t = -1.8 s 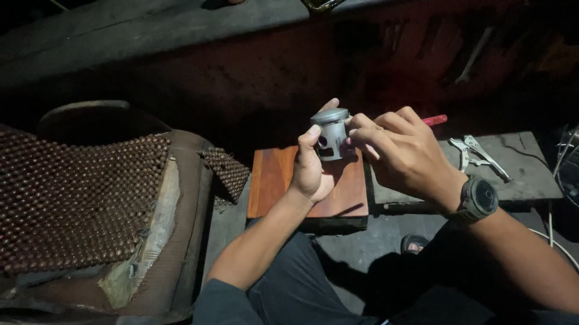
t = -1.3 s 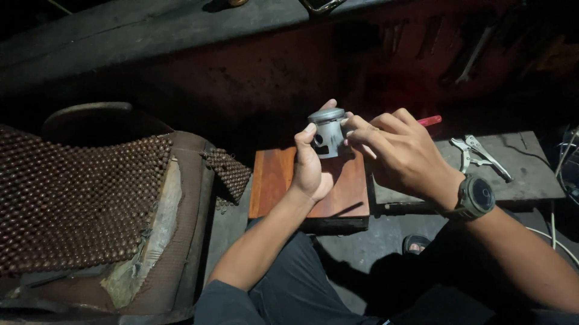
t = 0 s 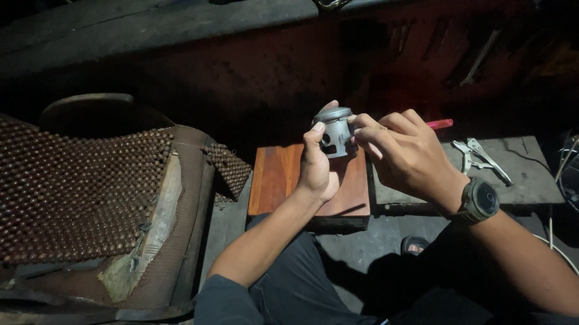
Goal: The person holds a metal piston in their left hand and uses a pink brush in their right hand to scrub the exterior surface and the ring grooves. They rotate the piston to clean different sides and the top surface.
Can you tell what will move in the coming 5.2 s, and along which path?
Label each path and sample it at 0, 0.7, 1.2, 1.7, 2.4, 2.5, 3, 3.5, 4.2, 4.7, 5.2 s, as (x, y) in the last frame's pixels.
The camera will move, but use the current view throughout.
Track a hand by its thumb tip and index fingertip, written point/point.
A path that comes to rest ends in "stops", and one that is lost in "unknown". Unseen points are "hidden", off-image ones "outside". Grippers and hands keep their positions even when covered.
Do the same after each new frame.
metal piston: (336, 133) (340, 136) (341, 139) (339, 140) (337, 133) (340, 138) (330, 140) (327, 140) (330, 145) (337, 145) (343, 153)
pink toothbrush: (429, 125) (367, 121) (411, 102) (410, 100) (405, 106) (413, 94) (379, 111) (431, 102) (442, 105) (450, 99) (451, 101)
left hand: (319, 123)/(334, 103) (327, 129)/(335, 98) (330, 133)/(337, 103) (326, 136)/(332, 101) (333, 137)/(332, 100) (333, 135)/(334, 99) (305, 138)/(338, 96) (302, 131)/(342, 116) (304, 135)/(348, 114) (310, 135)/(356, 114) (322, 140)/(356, 120)
right hand: (369, 140)/(356, 138) (380, 121)/(370, 117) (365, 132)/(362, 137) (364, 130)/(364, 134) (365, 138)/(354, 139) (376, 120)/(364, 122) (377, 113)/(373, 107) (370, 120)/(366, 117) (373, 123)/(371, 123) (379, 125)/(372, 124) (379, 124)/(370, 124)

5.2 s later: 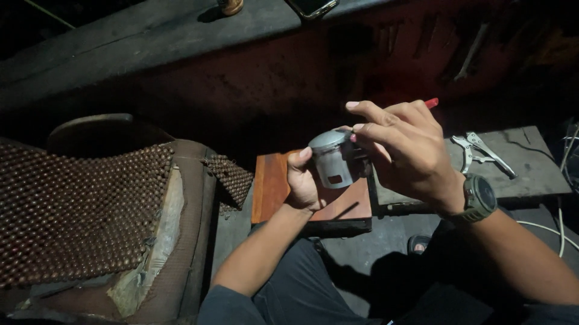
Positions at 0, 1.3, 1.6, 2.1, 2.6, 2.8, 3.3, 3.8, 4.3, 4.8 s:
metal piston: (332, 160) (333, 153) (328, 153) (331, 156) (331, 157) (330, 157) (328, 156) stops
pink toothbrush: (429, 104) (355, 130) (359, 126) (356, 135) (352, 143) (351, 142) (351, 141) (361, 129) (354, 136) (352, 140)
left hand: (311, 148)/(342, 126) (313, 146)/(344, 125) (307, 144)/(342, 125) (310, 150)/(345, 128) (314, 153)/(342, 129) (317, 154)/(343, 133) (312, 152)/(339, 128) (307, 144)/(333, 118) stops
right hand: (361, 130)/(352, 131) (363, 138)/(355, 124) (366, 135)/(357, 117) (362, 142)/(353, 127) (359, 149)/(353, 136) (363, 148)/(352, 132) (361, 146)/(355, 132) (360, 135)/(361, 125) (356, 143)/(353, 129) (359, 149)/(348, 133)

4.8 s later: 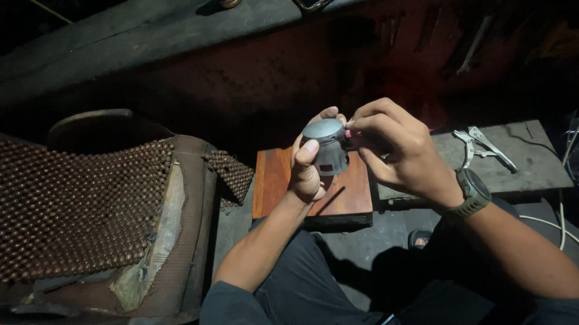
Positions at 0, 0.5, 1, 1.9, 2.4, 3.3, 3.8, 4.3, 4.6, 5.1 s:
pink toothbrush: (353, 134) (392, 105) (398, 105) (403, 101) (390, 109) (387, 104) (394, 100) (395, 101) (399, 101) (396, 105)
left hand: (316, 145)/(337, 112) (318, 143)/(334, 114) (320, 144)/(335, 115) (323, 141)/(338, 114) (321, 140)/(340, 115) (300, 121)/(347, 114) (303, 123)/(344, 114) stops
right hand: (360, 143)/(349, 127) (351, 147)/(347, 137) (359, 146)/(348, 135) (363, 135)/(352, 128) (351, 147)/(345, 141) (351, 147)/(346, 137) (351, 141)/(355, 132) (358, 145)/(352, 136) (359, 138)/(353, 132) (355, 147)/(350, 139)

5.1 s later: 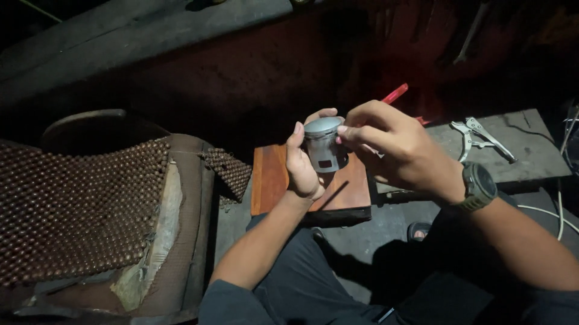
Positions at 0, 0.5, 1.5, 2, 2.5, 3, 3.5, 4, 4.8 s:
metal piston: (325, 144) (324, 144) (326, 144) (325, 145) (323, 144) (326, 147) (326, 145) (324, 137) (375, 113)
pink toothbrush: (389, 98) (392, 94) (393, 96) (365, 117) (342, 135) (367, 122) (369, 114) (354, 122) (400, 75)
left hand: (298, 123)/(333, 114) (297, 124)/(333, 112) (299, 127)/(333, 115) (299, 128)/(331, 114) (296, 129)/(328, 113) (299, 131)/(331, 117) (301, 129)/(331, 116) (289, 123)/(323, 104) (264, 195)/(275, 174)
right hand: (348, 143)/(343, 135) (351, 136)/(349, 129) (344, 139)/(344, 132) (347, 131)/(346, 127) (345, 132)/(347, 130) (346, 138)/(350, 140) (350, 127)/(355, 129) (348, 129)/(344, 120) (406, 81)/(397, 74)

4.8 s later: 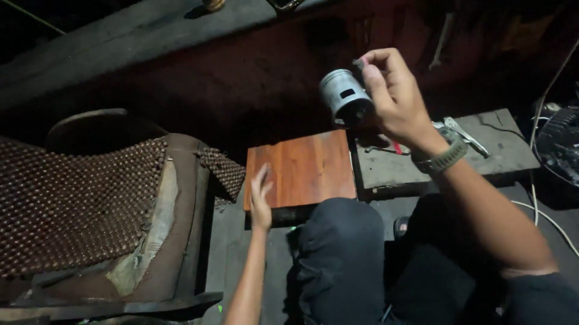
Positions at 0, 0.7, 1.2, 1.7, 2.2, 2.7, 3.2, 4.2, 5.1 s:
metal piston: (346, 97) (338, 117) (358, 100) (369, 89) (354, 91) (349, 87) (350, 91) (349, 86) (340, 87)
pink toothbrush: (364, 63) (350, 80) (379, 66) (389, 70) (386, 83) (380, 81) (385, 89) (401, 86) (400, 76)
left hand: (255, 184)/(265, 166) (261, 297)/(278, 298) (264, 115)/(295, 105) (360, 77)/(375, 79) (342, 92)/(355, 67) (334, 80)/(357, 69) (328, 88)/(361, 67) (314, 86)/(351, 70) (304, 91)/(359, 68)
right hand: (368, 68)/(362, 64) (358, 85)/(348, 79) (386, 71)/(380, 61) (389, 78)/(389, 65) (388, 94)/(377, 71) (391, 88)/(380, 68) (385, 93)/(381, 82) (388, 92)/(370, 91) (392, 83)/(388, 74)

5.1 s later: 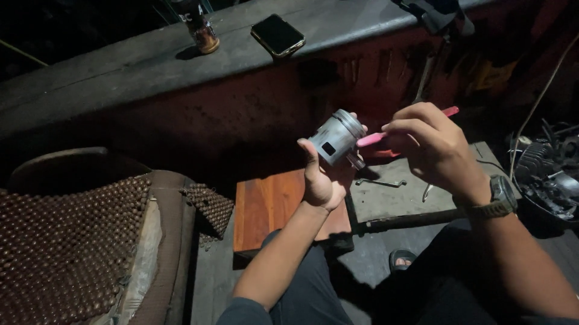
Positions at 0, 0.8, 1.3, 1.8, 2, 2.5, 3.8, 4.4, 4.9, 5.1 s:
pink toothbrush: (398, 130) (371, 147) (355, 162) (375, 140) (360, 155) (370, 143) (361, 152) (375, 140) (365, 147) (369, 138)
left hand: (301, 142)/(354, 118) (301, 143)/(356, 123) (301, 143)/(362, 126) (305, 143)/(350, 119) (309, 144)/(358, 121) (312, 142)/(359, 118) (303, 137)/(353, 121) (306, 140)/(346, 115) (308, 139)/(342, 115) (307, 140)/(339, 115)
right hand: (391, 136)/(386, 128) (388, 135)/(378, 137) (371, 151)/(363, 151) (387, 135)/(383, 133) (369, 152)/(368, 148) (389, 137)/(378, 137) (372, 145)/(369, 143) (397, 131)/(386, 131) (385, 139)/(372, 137) (390, 137)/(381, 137)

